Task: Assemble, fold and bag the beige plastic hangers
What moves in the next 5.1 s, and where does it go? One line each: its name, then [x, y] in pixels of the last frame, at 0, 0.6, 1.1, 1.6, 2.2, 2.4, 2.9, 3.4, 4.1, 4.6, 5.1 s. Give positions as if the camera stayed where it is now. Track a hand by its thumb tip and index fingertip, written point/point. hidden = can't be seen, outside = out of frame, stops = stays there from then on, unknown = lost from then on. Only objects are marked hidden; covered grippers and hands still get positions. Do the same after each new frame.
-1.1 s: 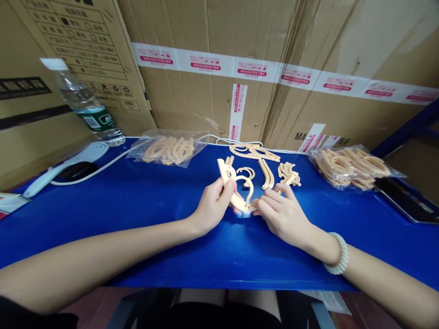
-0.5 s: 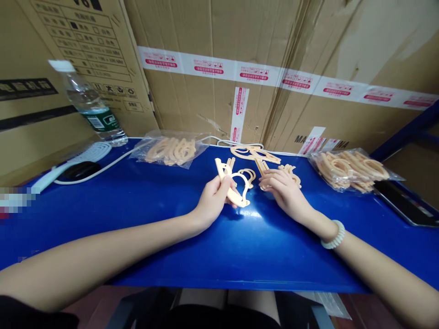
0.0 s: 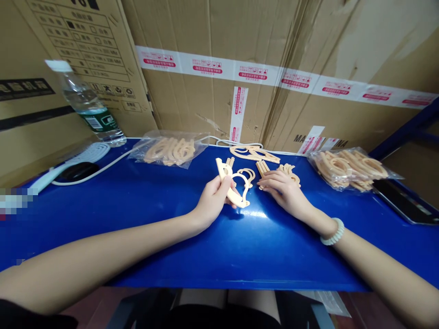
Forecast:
beige folding hanger: [231, 190] [231, 190] [227, 179] [236, 183] [238, 183] [242, 183] [237, 199] [239, 202] [234, 201] [229, 204] [230, 196]
curved beige hanger arm: [266, 170] [270, 171] [278, 175] stops
beige hanger end piece: hidden hidden hidden hidden [264, 195] [276, 199] [277, 217] [275, 218] [268, 200] [300, 166] [291, 174]
left hand: [236, 174]/[234, 186] [235, 174]/[234, 185] [234, 174]/[234, 172] [242, 185]/[244, 182] [242, 185]/[248, 184] [241, 187]/[249, 183] [247, 199]/[246, 201] [250, 202]/[238, 202] [247, 194]/[241, 201] [241, 185]/[242, 186] [233, 176]/[233, 176]
right hand: [264, 188]/[256, 186] [265, 191]/[258, 187] [267, 191]/[260, 180] [263, 206]/[252, 189] [270, 196]/[262, 180] [270, 188]/[267, 179] [259, 201]/[255, 208] [258, 203]/[263, 219] [265, 199]/[260, 203] [295, 165]/[291, 164] [297, 177]/[283, 179]

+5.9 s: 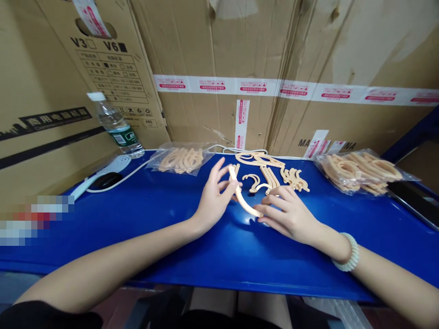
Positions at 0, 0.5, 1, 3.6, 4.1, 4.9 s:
beige folding hanger: [241, 198] [239, 194] [230, 189] [228, 171] stops
beige hanger hook: [263, 189] [269, 193] [273, 203] [252, 182] stops
left hand: [238, 180]/[229, 158] [255, 211]/[253, 211] [252, 208]/[251, 214] [240, 194]/[247, 188] [240, 194]/[247, 190] [241, 198]/[243, 187]
right hand: [260, 219]/[255, 210] [260, 218]/[258, 210] [264, 210]/[262, 205] unknown

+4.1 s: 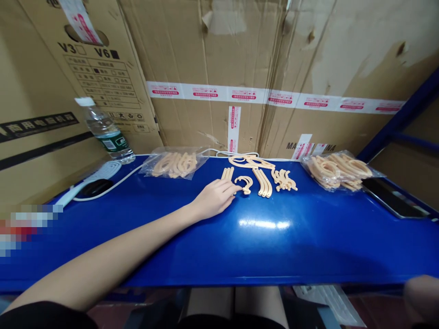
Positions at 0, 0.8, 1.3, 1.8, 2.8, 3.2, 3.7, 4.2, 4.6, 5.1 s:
beige folding hanger: [243, 161] [243, 161] [243, 161] [243, 161] [243, 162] [241, 161] [241, 161] [242, 160] [256, 151] [280, 165]
left hand: [234, 195]/[240, 191] [235, 199]/[236, 188] [242, 208]/[236, 185] [241, 207]/[236, 184] [235, 195]/[234, 178] [236, 196]/[235, 179] [237, 198]/[236, 181] [237, 198]/[234, 179] [239, 195]/[242, 175] [249, 184]/[251, 186]

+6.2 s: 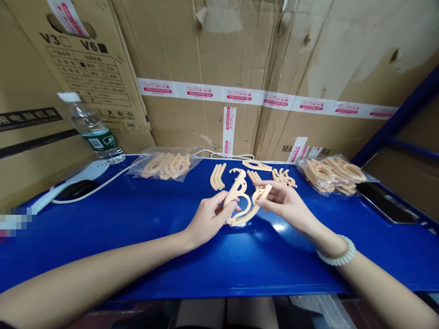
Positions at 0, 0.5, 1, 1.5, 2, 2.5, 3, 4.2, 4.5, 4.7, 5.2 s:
beige folding hanger: [244, 203] [234, 198] [230, 226] [224, 236] [224, 237] [221, 218] [226, 219] [230, 208] [227, 203] [226, 203] [222, 201]
beige hanger end piece: hidden [269, 167] [271, 192] [268, 200] [285, 180] [294, 169] [280, 178] hidden hidden hidden hidden
curved beige hanger arm: hidden hidden hidden hidden hidden hidden hidden [249, 197] [266, 200] [266, 200] [279, 186]
left hand: [237, 202]/[238, 203] [228, 191]/[228, 197] [243, 206]/[234, 218] [245, 215]/[241, 229] [246, 218]/[240, 234] [237, 193]/[241, 200] [235, 193]/[241, 195] [236, 202]/[239, 198] [235, 196]/[236, 209] [234, 193]/[233, 208] [225, 189]/[223, 201]
right hand: [255, 203]/[253, 188] [267, 185]/[270, 186] [251, 207]/[255, 202] [247, 213]/[246, 216] unknown

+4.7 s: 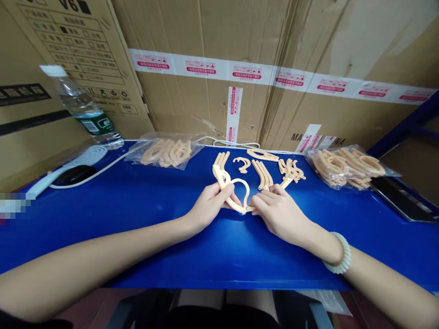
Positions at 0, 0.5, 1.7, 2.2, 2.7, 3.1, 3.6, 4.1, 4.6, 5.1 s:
beige folding hanger: [230, 194] [226, 192] [227, 190] [234, 187] [237, 186] [239, 189] [235, 205] [234, 208] [229, 208] [218, 202]
curved beige hanger arm: [276, 193] [292, 179] [271, 175] stops
beige hanger end piece: hidden hidden hidden hidden [260, 196] [275, 209] [275, 224] [267, 219] [262, 213] [281, 205]
left hand: [239, 184]/[237, 200] [230, 179]/[227, 192] [230, 187]/[232, 184] [236, 187]/[238, 191] [237, 190]/[241, 188] [234, 190]/[243, 184] [238, 201]/[238, 200] [244, 204]/[234, 210] [242, 199]/[237, 205] [236, 183]/[240, 184]
right hand: [254, 205]/[257, 213] [270, 189]/[266, 190] [283, 183]/[272, 184] [263, 205]/[246, 195] [265, 195]/[259, 178] [260, 190]/[255, 196] [251, 205]/[250, 215] [251, 207]/[258, 224] [255, 208]/[257, 220] [267, 184]/[262, 191]

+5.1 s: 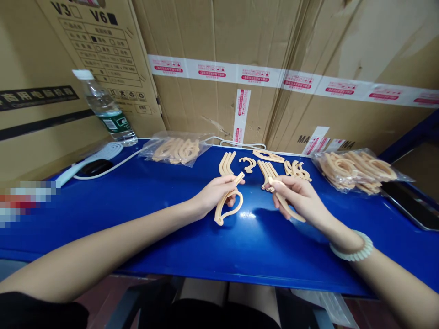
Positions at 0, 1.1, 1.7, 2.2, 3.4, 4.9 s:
beige folding hanger: [224, 199] [235, 196] [236, 191] [234, 193] [231, 196] [218, 165]
beige hanger end piece: [285, 204] [292, 170] hidden hidden hidden hidden
beige hanger hook: hidden hidden [260, 182] [270, 185] [265, 197] [273, 187]
left hand: [241, 182]/[245, 183] [238, 180]/[239, 178] [239, 175]/[234, 171] [248, 203]/[254, 191] [247, 211]/[240, 214] [224, 176]/[227, 169]
right hand: [272, 182]/[266, 189] [300, 172]/[289, 169] [255, 211]/[250, 204] [254, 207]/[253, 200] [247, 226]/[249, 213] [260, 189]/[258, 184]

